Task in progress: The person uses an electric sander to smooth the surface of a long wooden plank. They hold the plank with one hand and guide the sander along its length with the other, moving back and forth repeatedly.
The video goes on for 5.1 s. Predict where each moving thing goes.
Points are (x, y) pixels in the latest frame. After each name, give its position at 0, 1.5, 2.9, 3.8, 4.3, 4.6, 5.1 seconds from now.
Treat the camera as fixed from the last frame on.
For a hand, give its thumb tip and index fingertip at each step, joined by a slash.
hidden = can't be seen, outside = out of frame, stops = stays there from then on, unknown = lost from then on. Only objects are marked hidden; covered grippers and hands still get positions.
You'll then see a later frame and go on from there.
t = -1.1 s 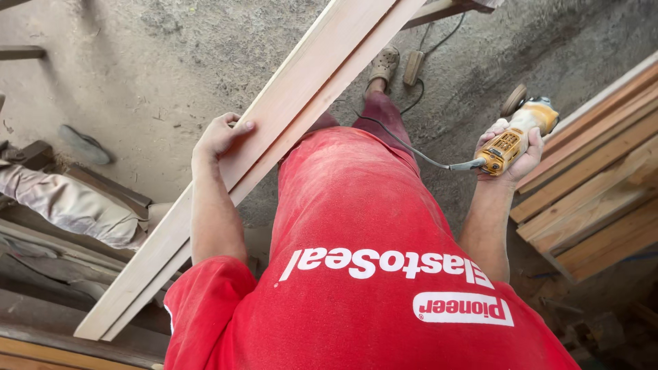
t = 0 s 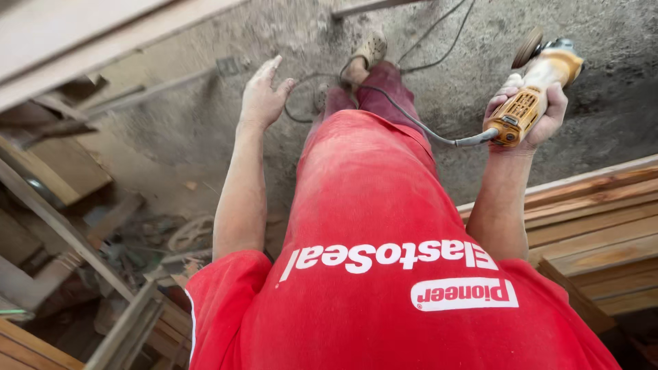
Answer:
orange corded electric sander: (533, 90) (346, 98) (119, 161) (119, 160) (162, 117) (172, 117) (129, 155)
left hand: (291, 90)/(278, 65) (182, 160)/(174, 152) (123, 180)/(161, 156) (114, 174)/(151, 146) (157, 134)/(204, 128) (173, 131)/(219, 129) (122, 171)/(159, 150)
right hand: (560, 87)/(522, 86) (346, 101)/(341, 71) (135, 194)/(131, 171) (132, 190)/(129, 169) (178, 149)/(176, 131) (174, 151)/(178, 135) (140, 182)/(138, 160)

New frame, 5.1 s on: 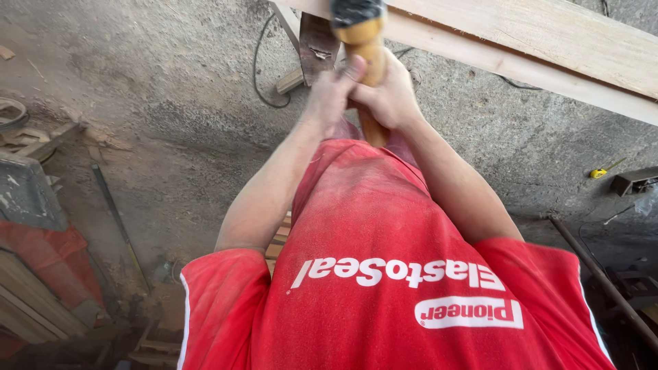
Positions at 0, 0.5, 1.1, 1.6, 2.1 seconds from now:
orange corded electric sander: (363, 46) (457, 82) (316, 28) (379, 47) (349, 47)
left hand: (354, 60)/(372, 67) (457, 94)/(435, 109) (307, 33)/(342, 58) (373, 64)/(388, 88) (260, 36)/(247, 29)
right hand: (348, 87)/(356, 58) (432, 108)/(436, 93) (302, 64)/(307, 38) (356, 93)/(362, 60) (342, 93)/(348, 57)

